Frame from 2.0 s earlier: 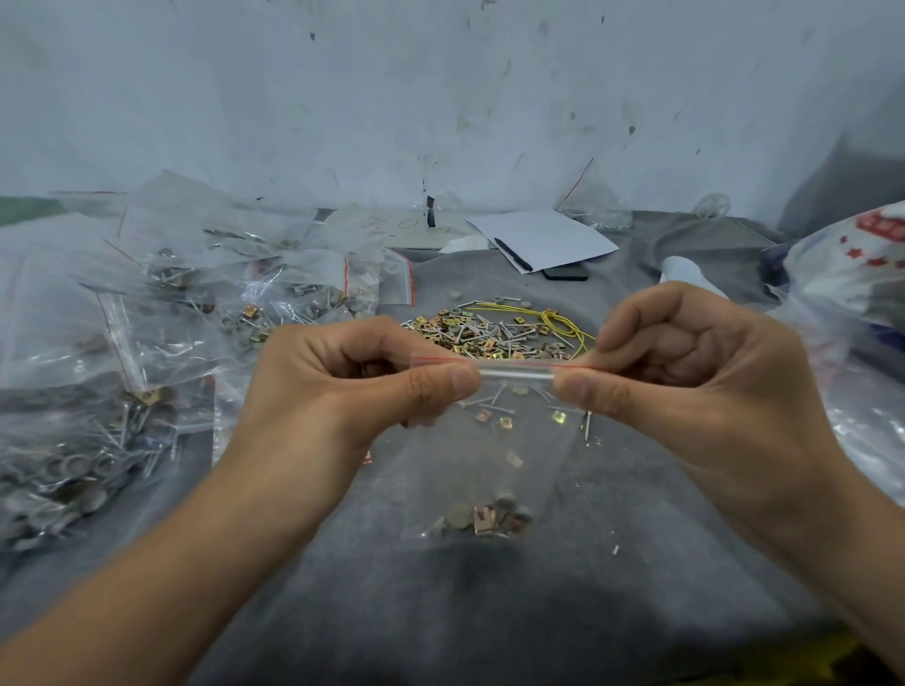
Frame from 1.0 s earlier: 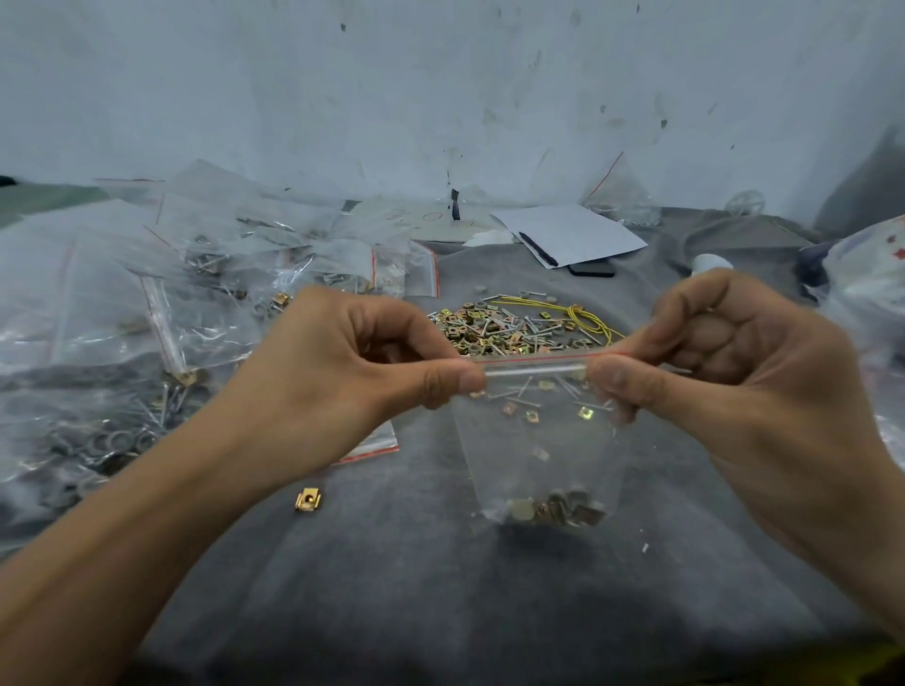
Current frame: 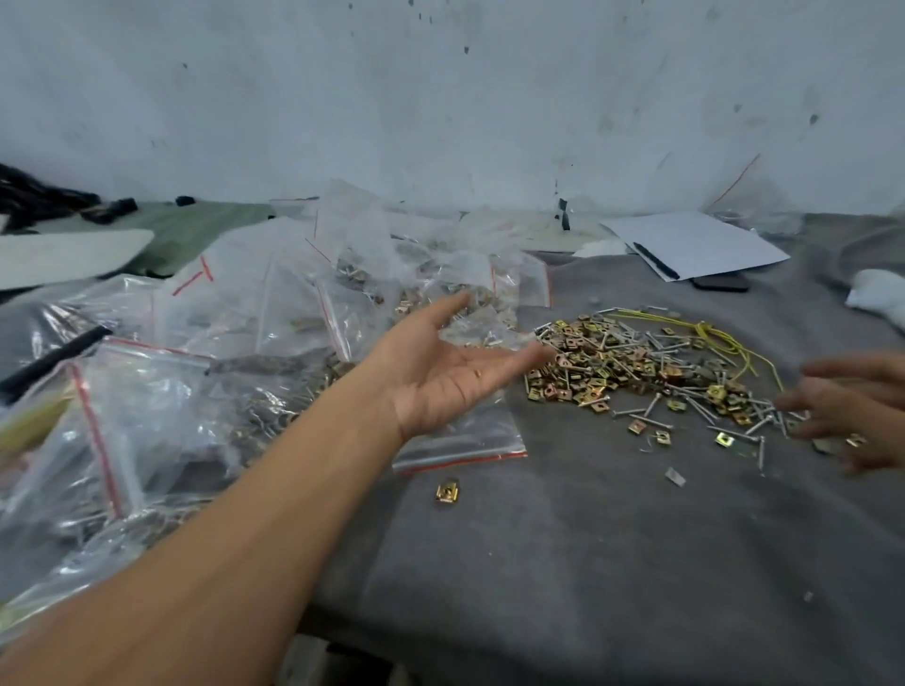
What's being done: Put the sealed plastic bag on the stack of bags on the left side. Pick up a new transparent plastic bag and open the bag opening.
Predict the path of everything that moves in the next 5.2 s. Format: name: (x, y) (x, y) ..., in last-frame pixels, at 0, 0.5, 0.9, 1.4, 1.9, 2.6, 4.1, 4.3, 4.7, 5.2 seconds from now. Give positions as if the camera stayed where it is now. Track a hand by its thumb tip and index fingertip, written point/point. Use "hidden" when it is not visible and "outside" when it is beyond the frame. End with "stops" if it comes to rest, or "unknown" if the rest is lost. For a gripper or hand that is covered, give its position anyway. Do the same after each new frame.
large square brass clip: (447, 492) (447, 492) (576, 477) (746, 458) stops
small clear zip bag: hidden hidden hidden (805, 431) (672, 470) (613, 418) (641, 476) (635, 456) (676, 508) (661, 532)

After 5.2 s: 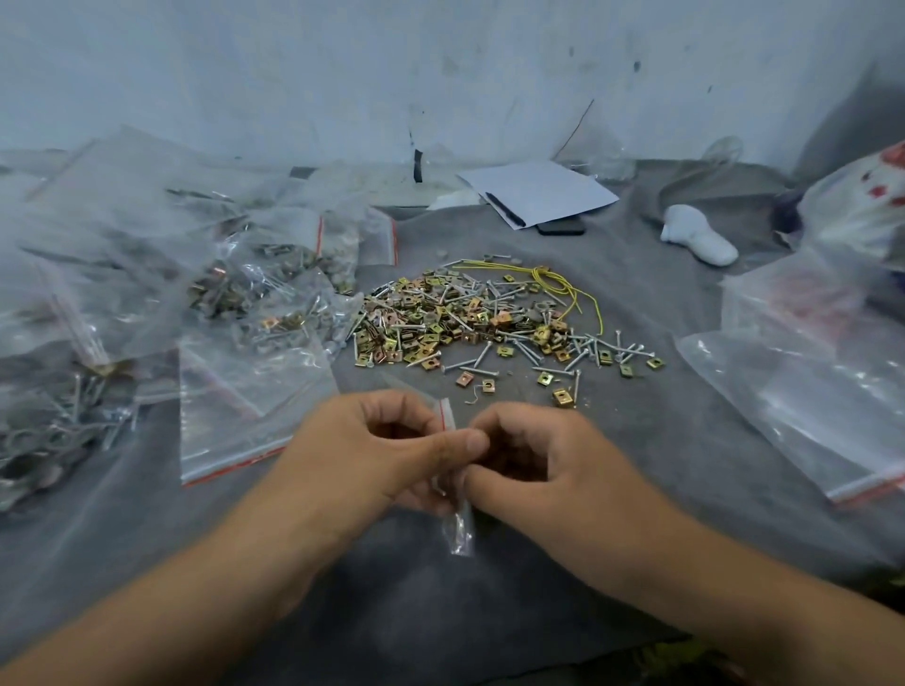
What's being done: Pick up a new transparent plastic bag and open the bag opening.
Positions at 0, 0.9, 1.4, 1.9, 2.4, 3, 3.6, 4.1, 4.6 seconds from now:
small clear zip bag: (454, 488) (438, 466) (452, 455) (460, 464) (457, 459) (477, 465) (486, 458) (475, 471) (493, 462)
left hand: (487, 449)/(452, 451) (432, 423)/(430, 449) (471, 413)/(451, 454) (467, 421)/(442, 455) (452, 410)/(454, 445) (473, 418)/(460, 444) (474, 411)/(471, 442) (479, 429)/(465, 463) (462, 430)/(439, 461)
right hand: (458, 476)/(459, 469) (427, 499)/(440, 425) (465, 445)/(450, 418) (464, 454)/(458, 426) (451, 459)/(468, 424) (481, 439)/(472, 400) (490, 409)/(473, 408) (474, 447)/(476, 433) (496, 415)/(503, 411)

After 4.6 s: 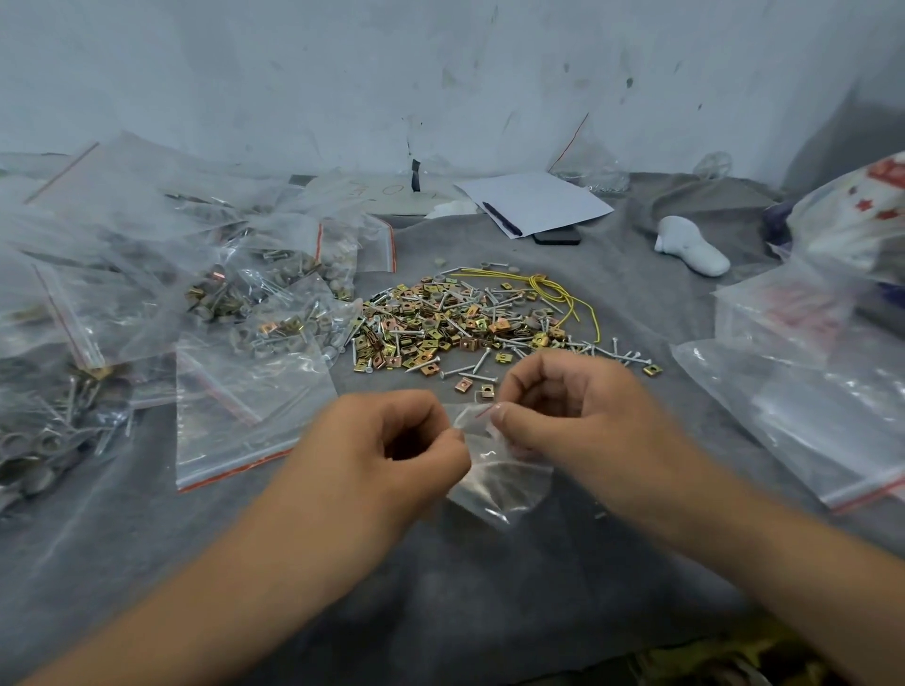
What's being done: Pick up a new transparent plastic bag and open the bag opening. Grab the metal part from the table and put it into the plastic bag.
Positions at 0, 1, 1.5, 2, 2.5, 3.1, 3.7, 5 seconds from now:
small clear zip bag: (495, 467) (475, 421) (465, 445) (482, 444) (501, 463) (509, 471) (512, 506) (422, 482)
left hand: (465, 434)/(441, 466) (525, 465)/(485, 412) (507, 537)/(487, 384) (515, 545)/(491, 378) (533, 524)/(530, 386) (517, 548)/(538, 375) (522, 564)/(545, 414) (447, 588)/(468, 397)
right hand: (498, 421)/(504, 416) (491, 424)/(504, 421) (484, 436)/(498, 408) (489, 419)/(499, 421) (487, 461)/(473, 420) (453, 504)/(455, 409) (477, 448)/(472, 411) (627, 368)/(620, 358)

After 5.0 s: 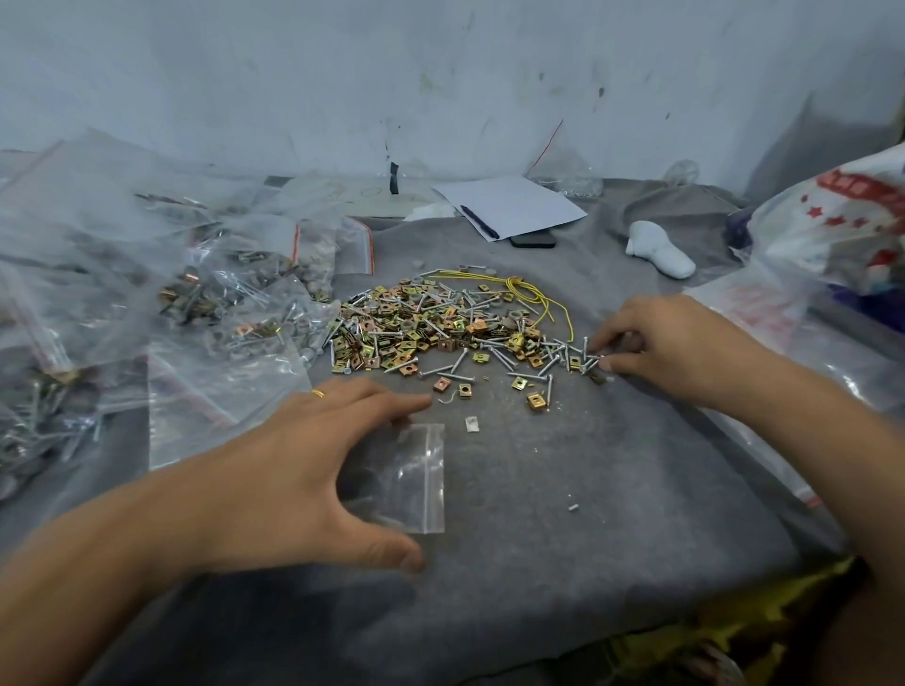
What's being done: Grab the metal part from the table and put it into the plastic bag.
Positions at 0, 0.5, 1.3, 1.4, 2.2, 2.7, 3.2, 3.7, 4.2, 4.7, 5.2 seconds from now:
small clear zip bag: (400, 478) (411, 481) (413, 447) (415, 455) (444, 460) (425, 441) (415, 423) (419, 448) (413, 448) (423, 449) (423, 454)
silver screw: hidden (596, 369) (586, 332) (561, 346) hidden hidden hidden hidden hidden hidden hidden
small bunch of silver screws: hidden hidden hidden hidden hidden hidden (557, 344) (591, 346) (592, 338) (473, 443) (479, 422)
left hand: (424, 578)/(445, 394) (445, 578)/(443, 411) (459, 522)/(455, 390) (459, 532)/(456, 392) (492, 525)/(484, 420) (477, 488)/(466, 403) (473, 466)/(452, 372) (467, 496)/(453, 392) (465, 502)/(450, 392) (471, 510)/(465, 392) (465, 512)/(461, 390)
right hand: (599, 366)/(592, 357) (605, 377)/(613, 371) (597, 337)/(604, 332) (577, 350)/(578, 345) (458, 470)/(457, 454) (484, 411)/(465, 393) (568, 346)/(557, 338) (608, 351)/(618, 361) (606, 354)/(624, 364) (492, 461)/(500, 464) (497, 449)/(495, 442)

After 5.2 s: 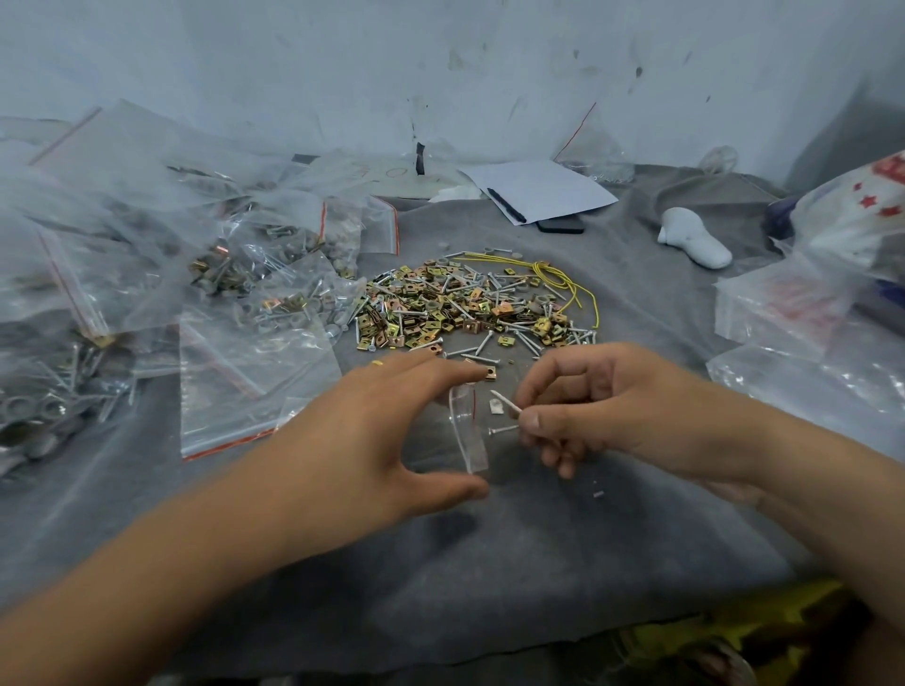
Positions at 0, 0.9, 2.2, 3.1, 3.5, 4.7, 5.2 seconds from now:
small clear zip bag: (450, 431) (454, 434) (444, 435) (442, 423) (439, 407) (442, 421) hidden
silver screw: hidden hidden (612, 352) (446, 424) hidden hidden hidden
left hand: (491, 491)/(489, 370) (501, 469)/(498, 386) (483, 488)/(485, 369) (501, 462)/(493, 369) (479, 454)/(475, 363) (482, 458)/(467, 374) unknown
right hand: (524, 431)/(522, 424) (494, 413)/(487, 404) (610, 348)/(610, 354) (469, 430)/(475, 399) (585, 395)/(577, 382) (532, 406)/(521, 391) unknown

